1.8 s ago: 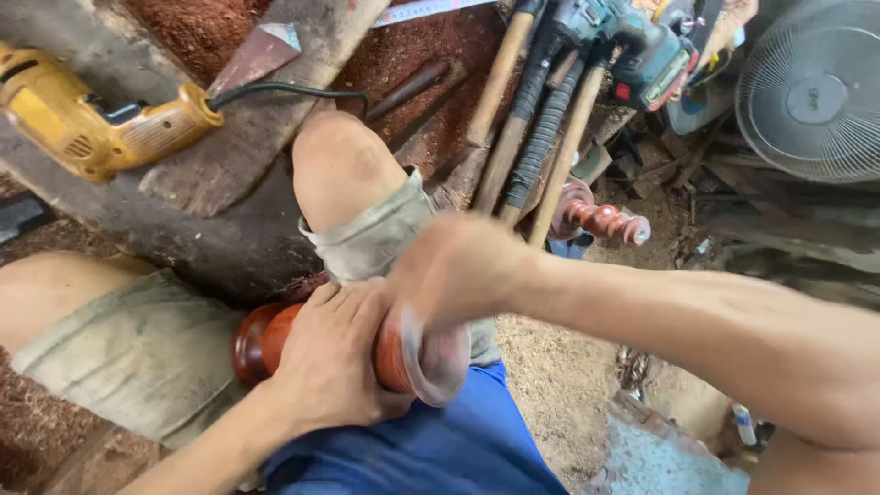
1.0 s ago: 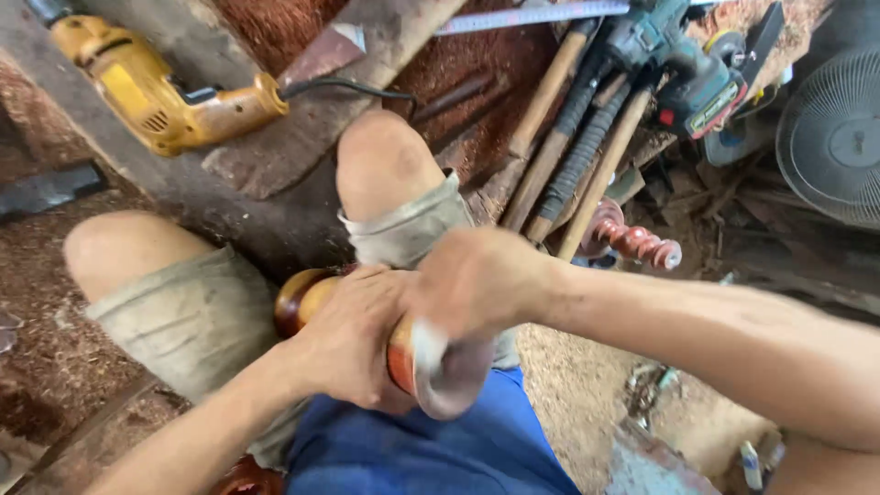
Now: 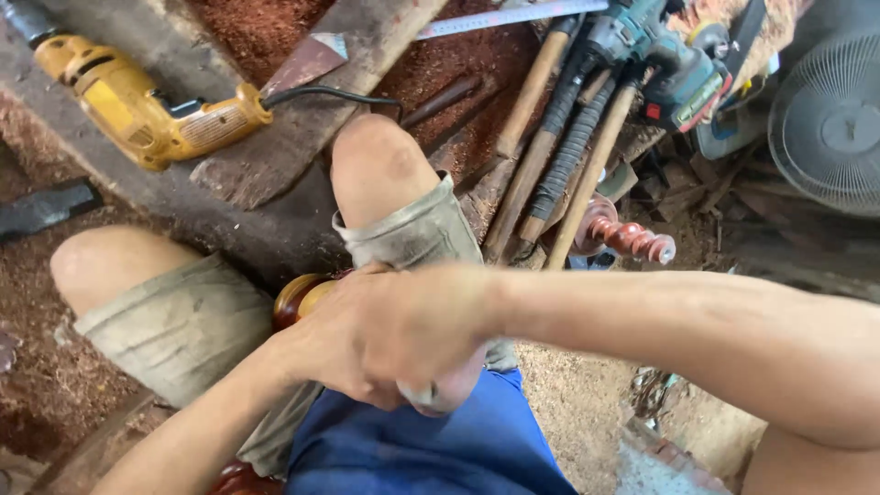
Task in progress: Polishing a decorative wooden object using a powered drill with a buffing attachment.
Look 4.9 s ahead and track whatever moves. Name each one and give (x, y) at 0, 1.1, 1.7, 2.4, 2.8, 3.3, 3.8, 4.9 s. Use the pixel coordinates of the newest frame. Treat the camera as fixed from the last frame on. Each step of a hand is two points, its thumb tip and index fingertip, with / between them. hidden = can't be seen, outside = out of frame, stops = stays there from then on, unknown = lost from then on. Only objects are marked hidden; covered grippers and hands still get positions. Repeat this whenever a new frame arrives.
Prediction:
red and yellow wooden vase: (371, 334) (260, 291) (253, 307) (252, 309) (263, 315) (262, 293) (264, 300) (289, 294)
folded piece of sandpaper: (419, 395) (416, 260) (279, 232) (299, 228) (290, 245) (345, 268) (290, 251) (360, 315)
left hand: (402, 383)/(418, 321) (314, 318)/(199, 262) (242, 285)/(218, 250) (200, 306)/(187, 294) (253, 290)/(208, 258) (222, 283)/(208, 247) (242, 291)/(219, 251) (257, 290)/(248, 260)
right hand: (411, 337)/(399, 317) (404, 277)/(402, 236) (270, 275)/(280, 239) (280, 260)/(301, 226) (254, 240)/(270, 168) (358, 319)/(336, 309) (327, 293)/(296, 285) (378, 343)/(352, 338)

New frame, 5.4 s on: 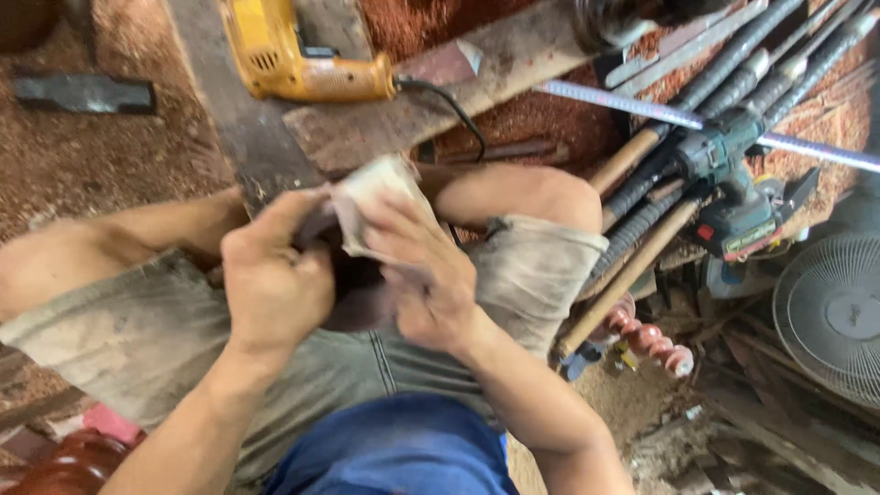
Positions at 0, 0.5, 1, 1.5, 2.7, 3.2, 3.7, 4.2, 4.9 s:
red and yellow wooden vase: (351, 268) (357, 252) (342, 265) (362, 247) (370, 244) (375, 239) (379, 230) (382, 241) (388, 229)
folded piece of sandpaper: (378, 202) (454, 248) (382, 203) (403, 321) (516, 282) (413, 235) (415, 255) (422, 322) (425, 249)
left hand: (311, 236)/(331, 187) (337, 234)/(336, 176) (327, 232)/(342, 193) (318, 224)/(342, 181) (331, 242)/(319, 203) (351, 212)/(365, 182) (339, 212)/(357, 174) (338, 213)/(355, 173) (366, 209)/(403, 173)
right hand: (400, 278)/(384, 252) (461, 286)/(458, 265) (387, 288)/(379, 269) (391, 341)/(384, 333) (440, 342)/(430, 319) (400, 301)/(390, 287) (411, 297)/(401, 282) (435, 358)/(416, 332) (417, 308)/(401, 286)

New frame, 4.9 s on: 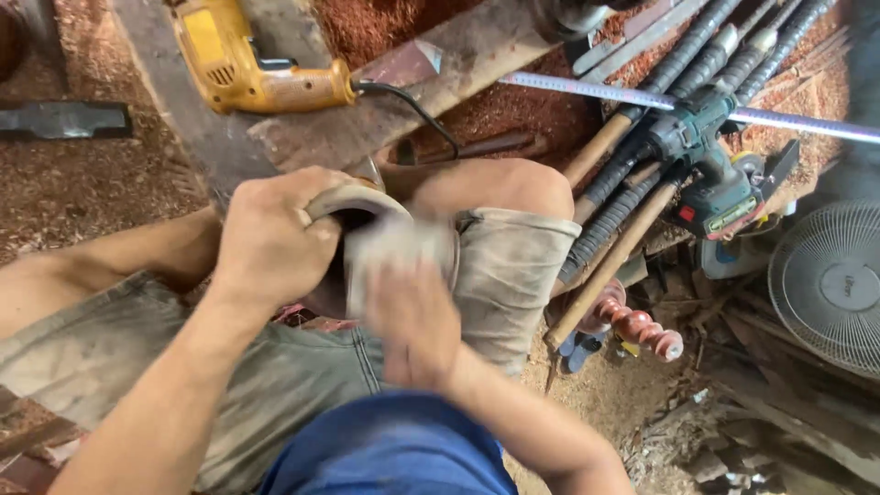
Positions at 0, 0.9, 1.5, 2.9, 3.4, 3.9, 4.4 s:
red and yellow wooden vase: (355, 241) (346, 247) (361, 249) (294, 261) (158, 195) (35, 205) outside
folded piece of sandpaper: (396, 257) (409, 242) (453, 298) (491, 201) (732, 177) (794, 68) (705, 85)
left hand: (331, 222)/(365, 184) (327, 222)/(362, 189) (334, 221)/(338, 186) (338, 313)/(293, 228) (312, 277)/(269, 202) (172, 208)/(155, 127) outside
right hand: (392, 315)/(373, 295) (400, 305)/(395, 279) (456, 359)/(465, 318) (500, 207)/(499, 197) (769, 186)/(775, 182) (788, 76)/(787, 63) (699, 108)/(740, 85)

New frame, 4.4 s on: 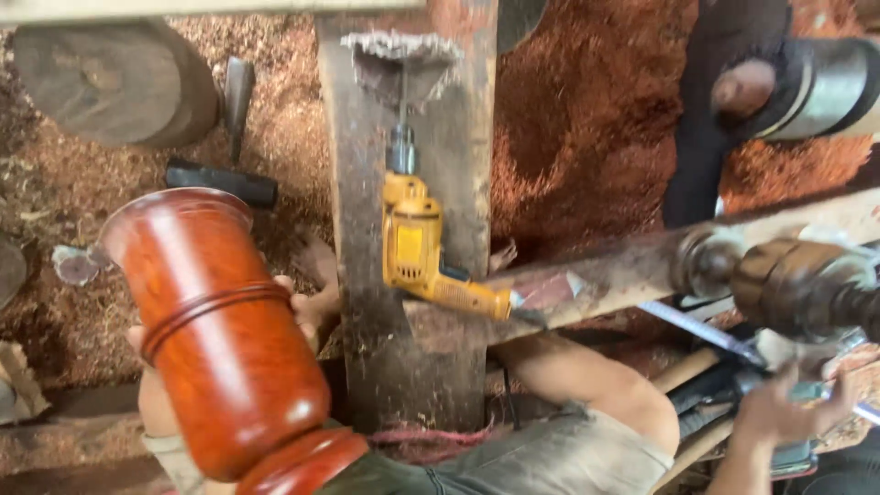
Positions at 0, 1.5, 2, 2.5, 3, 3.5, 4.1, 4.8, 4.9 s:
red and yellow wooden vase: (227, 337) (400, 201) (429, 148) (366, 129) (380, 107) (387, 160) stops
folded piece of sandpaper: (793, 352) (775, 348) stops
yellow drill with buffing wheel: (411, 243) outside outside outside (484, 454) (365, 371) (428, 323) (432, 376) (434, 363)
left hand: (258, 288)/(312, 220) (448, 292)/(494, 173) (457, 208)/(513, 135) (408, 185)/(463, 109) (389, 149)/(396, 119) (360, 307)/(343, 262) (435, 267)/(444, 244) (448, 327)/(449, 290) (450, 311)/(450, 279)
right hand: (784, 376)/(831, 380) outside outside outside outside/(551, 478) (415, 412)/(420, 353) (458, 373)/(478, 312) (450, 427)/(492, 352) (460, 417)/(494, 340)

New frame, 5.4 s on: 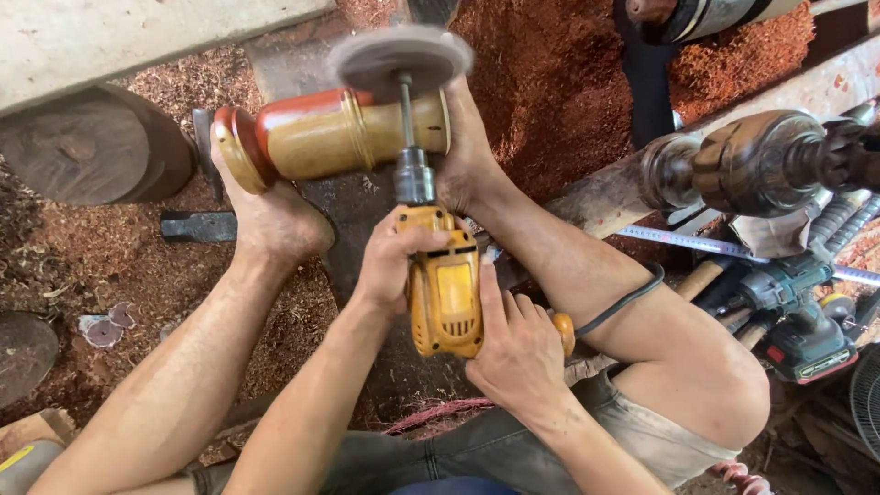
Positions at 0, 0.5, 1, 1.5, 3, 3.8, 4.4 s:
yellow drill with buffing wheel: (443, 289) (458, 316) (438, 267) (459, 320) (379, 334) (339, 294) (333, 292)
left hand: (440, 235)/(446, 219) (455, 275)/(450, 246) (431, 214)/(441, 195) (455, 276)/(457, 252) (366, 292)/(379, 268) (319, 255)/(328, 241) (305, 247)/(321, 230)
right hand: (482, 346)/(492, 260) (496, 368)/(503, 287) (483, 322)/(484, 236) (499, 374)/(505, 289) (435, 377)/(424, 294) (402, 341)/(381, 257) (393, 335)/(369, 250)

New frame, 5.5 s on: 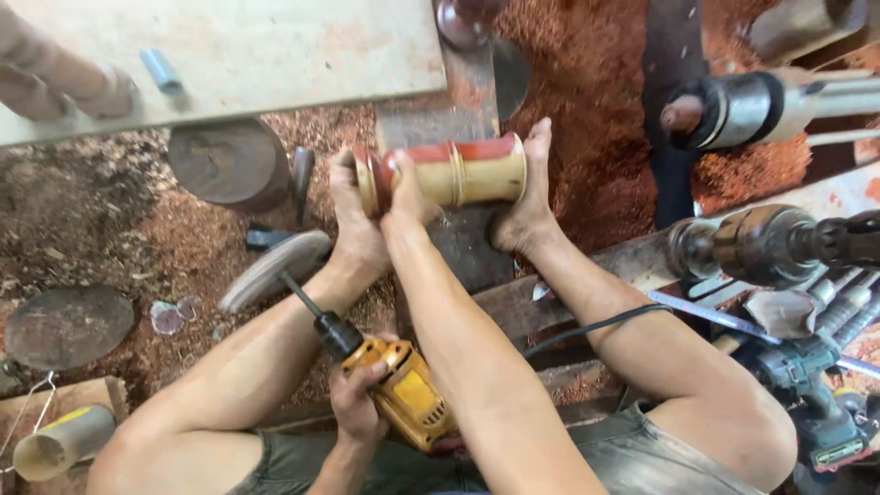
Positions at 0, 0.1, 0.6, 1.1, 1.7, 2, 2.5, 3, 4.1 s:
red and yellow wooden vase: (443, 175) (447, 183) (460, 229) (463, 211) stops
yellow drill with buffing wheel: (406, 395) (407, 408) (417, 443) (431, 309) (480, 308) (428, 302) (486, 317) (469, 316) (443, 349)
left hand: (376, 369)/(376, 342) (375, 385)/(372, 353) (396, 408)/(403, 381) (422, 250)/(431, 252) (507, 249)/(501, 244) (423, 245)/(427, 240) (510, 255)/(505, 254) (480, 254)/(477, 248) (450, 293)/(450, 286)
right hand: (400, 152)/(410, 178) (408, 171)/(415, 172) (449, 269)/(489, 225) (473, 358)/(469, 280) (486, 361)/(529, 292) (463, 352)/(467, 274) (496, 371)/(534, 297) (493, 374)/(516, 296) (481, 403)/(481, 316)

